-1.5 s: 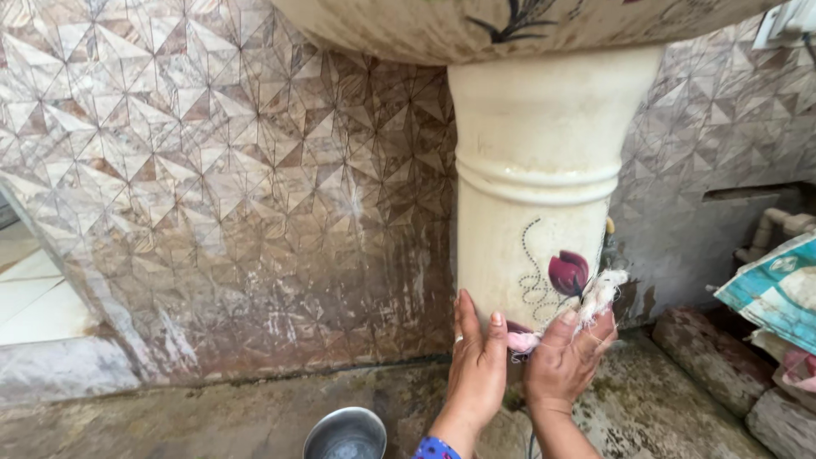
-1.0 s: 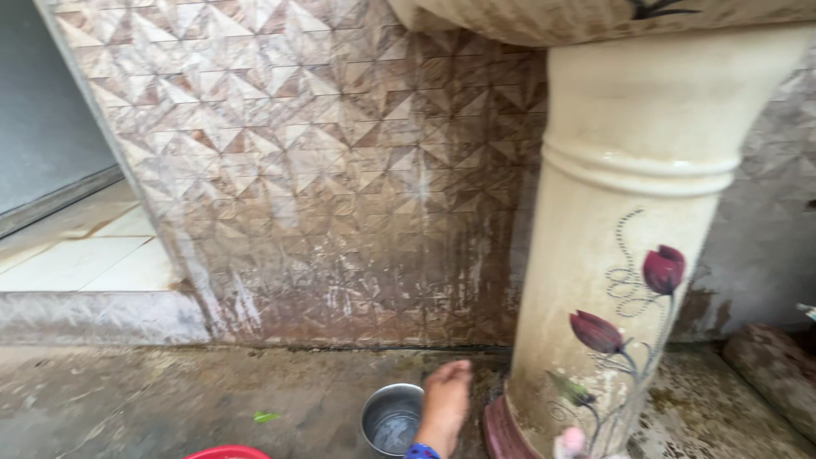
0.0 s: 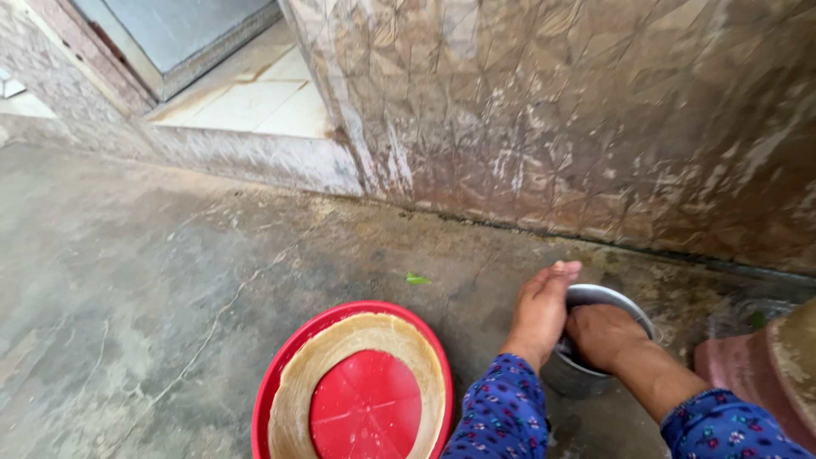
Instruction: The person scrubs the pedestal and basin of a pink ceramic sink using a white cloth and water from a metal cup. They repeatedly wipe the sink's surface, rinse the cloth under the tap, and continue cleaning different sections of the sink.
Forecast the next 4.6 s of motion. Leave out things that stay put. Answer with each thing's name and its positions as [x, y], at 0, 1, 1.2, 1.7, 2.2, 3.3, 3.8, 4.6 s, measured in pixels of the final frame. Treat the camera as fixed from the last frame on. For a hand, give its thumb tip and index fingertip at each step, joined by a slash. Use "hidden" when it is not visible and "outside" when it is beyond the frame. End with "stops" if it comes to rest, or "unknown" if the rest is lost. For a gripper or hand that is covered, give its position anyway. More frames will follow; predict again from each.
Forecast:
white and pink cloth: hidden outside outside outside outside [756, 398] [694, 345] [694, 316]
left hand: [559, 264]/[578, 266] [766, 200]/outside [745, 197]/[779, 221] [814, 182]/outside [757, 274]/[810, 291] [667, 311]/[702, 332] [669, 312]/[683, 309] [605, 319]/[605, 299]
right hand: [574, 330]/[572, 335] outside outside outside outside outside/[746, 408] [712, 413]/[696, 361] [706, 370]/[711, 341]

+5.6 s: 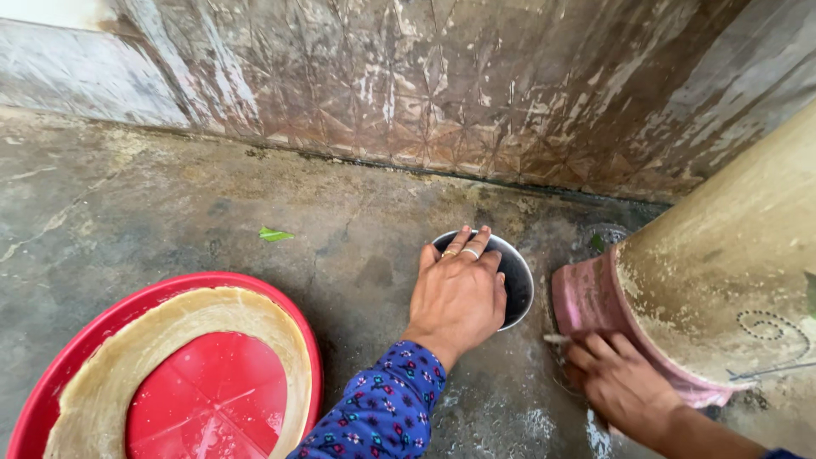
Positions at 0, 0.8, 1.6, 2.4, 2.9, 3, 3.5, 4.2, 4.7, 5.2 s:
white and pink cloth: [561, 342] [573, 371] [557, 295] [590, 383] [610, 395] [617, 391] [683, 393] [655, 365] [645, 371] [674, 360]
left hand: [499, 280]/[492, 261] [501, 281]/[491, 261] [502, 289]/[493, 267] [525, 318]/[525, 285] [622, 345]/[620, 324] [628, 335]/[625, 314] [724, 361]/[630, 245] [728, 351]/[615, 238] [725, 353]/[615, 235] [708, 347]/[611, 233]
right hand: [593, 402]/[569, 372] [615, 413]/[578, 383] [571, 343]/[554, 303] [616, 454]/[592, 385] [633, 399]/[627, 375] [641, 398]/[644, 380] [702, 402]/[721, 405] [680, 368]/[684, 364] [680, 354]/[691, 349] [714, 359]/[723, 353]

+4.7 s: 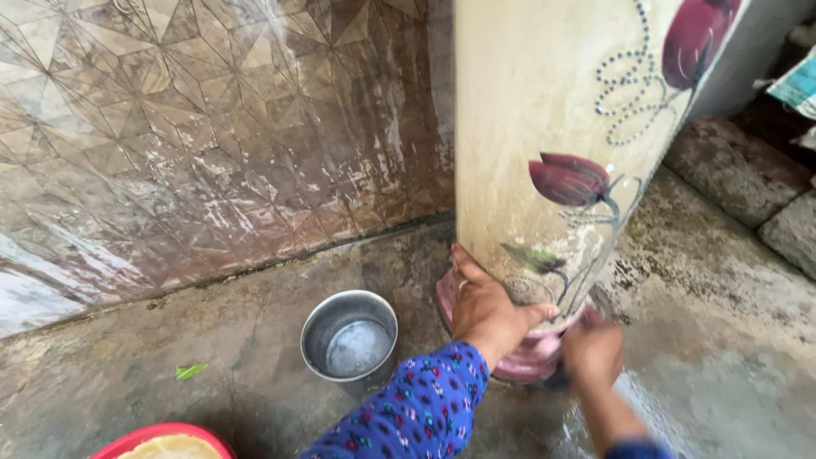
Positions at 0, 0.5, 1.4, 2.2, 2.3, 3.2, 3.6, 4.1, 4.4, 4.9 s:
white and pink cloth: [553, 342] [560, 323] [550, 359] [521, 370] [508, 365] [513, 373] [466, 362] [499, 376] [461, 343] [564, 401]
left hand: [551, 311]/[444, 249] [540, 312]/[442, 249] [534, 315]/[442, 247] [527, 314]/[442, 248] [525, 308]/[441, 245] [489, 307]/[446, 251] [467, 313]/[459, 281] [458, 300]/[444, 276] [454, 308]/[451, 292] [454, 303]/[451, 287]
right hand: [570, 315]/[581, 305] [586, 309]/[592, 301] [584, 338]/[592, 337] [530, 406]/[526, 370] [515, 405]/[511, 369] [516, 410]/[515, 368] [479, 382]/[474, 354] [524, 398]/[506, 381] [470, 385]/[467, 341] [579, 385]/[568, 366]

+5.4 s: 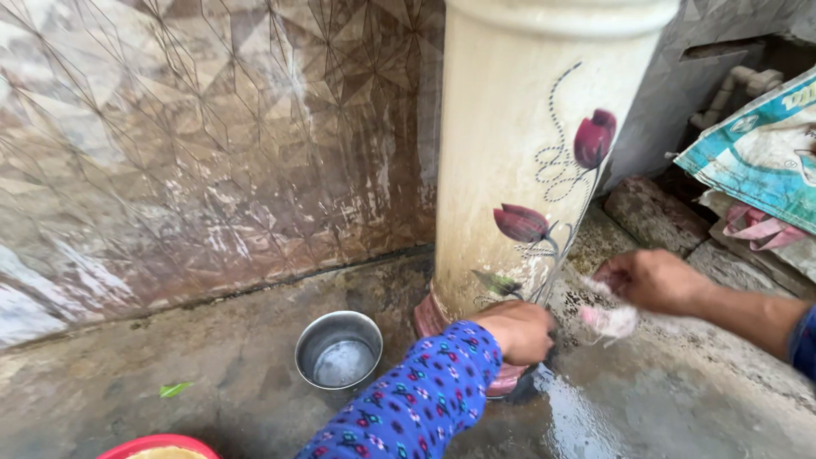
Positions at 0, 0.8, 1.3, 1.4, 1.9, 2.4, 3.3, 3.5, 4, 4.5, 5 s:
white and pink cloth: [608, 316] [535, 319] [532, 323] [528, 296] [527, 288] [525, 301] [517, 301] [516, 302] [514, 299] [535, 321] [537, 348]
left hand: [545, 347]/[536, 342] [534, 376]/[522, 356] [542, 340]/[549, 308] [543, 339]/[547, 307] [538, 343]/[526, 319] [533, 354]/[531, 317] [531, 354]/[530, 323] [527, 357]/[522, 332] [529, 341]/[533, 313] [544, 324]/[549, 294] [543, 318]/[552, 291]
right hand: [608, 284]/[598, 279] [550, 314]/[539, 297] [538, 352]/[535, 321] [535, 322]/[529, 301] [529, 318]/[520, 301] [537, 330]/[522, 304] [526, 326]/[522, 296] [525, 331]/[523, 303] [522, 327]/[526, 308] [537, 336]/[537, 335] [532, 331]/[530, 335]

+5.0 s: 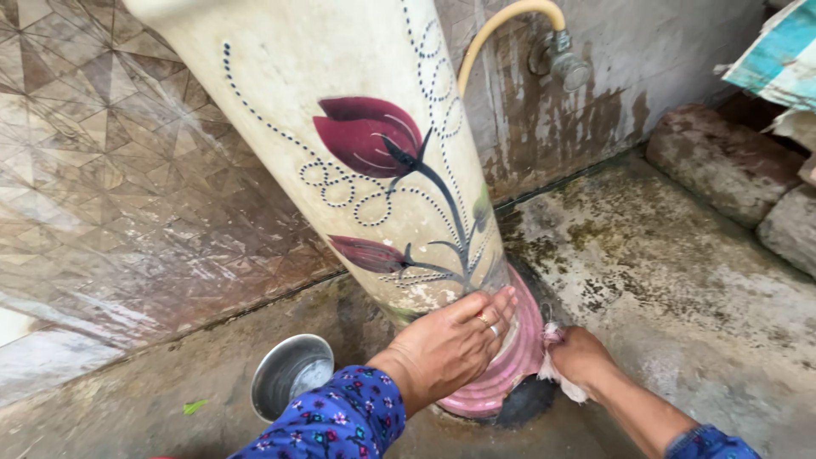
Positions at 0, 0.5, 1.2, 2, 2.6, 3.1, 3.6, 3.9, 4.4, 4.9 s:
white and pink cloth: [556, 357] [539, 308] [531, 341] [539, 341] [525, 330] [519, 290] [510, 280] [496, 233] hidden hidden
left hand: [481, 349]/[501, 311] [477, 347]/[499, 305] [451, 352]/[485, 312] [435, 357]/[474, 325] [428, 356]/[473, 325] [436, 352]/[474, 327] [461, 330]/[495, 284] [488, 267]/[485, 208] [493, 244]/[479, 206] [486, 248]/[474, 200]
right hand: [548, 336]/[551, 340] [535, 313]/[535, 297] [548, 361]/[530, 344] [564, 358]/[537, 335] [532, 335]/[529, 319] [524, 297]/[522, 276] [515, 301]/[516, 280] [499, 256]/[487, 243] [501, 218]/[489, 199] [503, 227]/[495, 204]

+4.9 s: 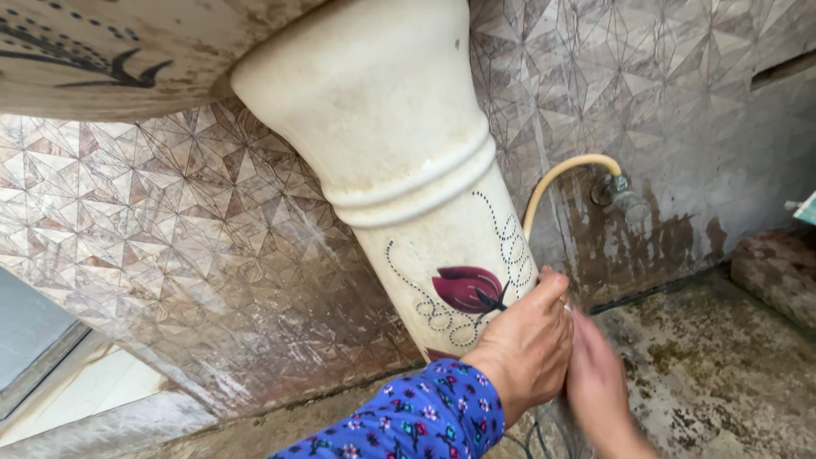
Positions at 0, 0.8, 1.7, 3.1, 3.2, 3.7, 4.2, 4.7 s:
white and pink cloth: hidden hidden [554, 280] [539, 285] [544, 244] [519, 206] [426, 266] [409, 280]
left hand: [556, 359]/[545, 314] [549, 357]/[551, 307] [474, 337]/[515, 280] [474, 302]/[517, 244] [480, 294]/[521, 239] [396, 343]/[420, 286] [383, 334]/[376, 259] [407, 336]/[334, 232]
right hand: [574, 335]/[566, 311] [567, 287]/[551, 289] [560, 299]/[556, 270] [538, 313]/[528, 275] [541, 291]/[536, 259] [523, 269]/[521, 236] [466, 321]/[416, 299] [440, 308]/[392, 286]

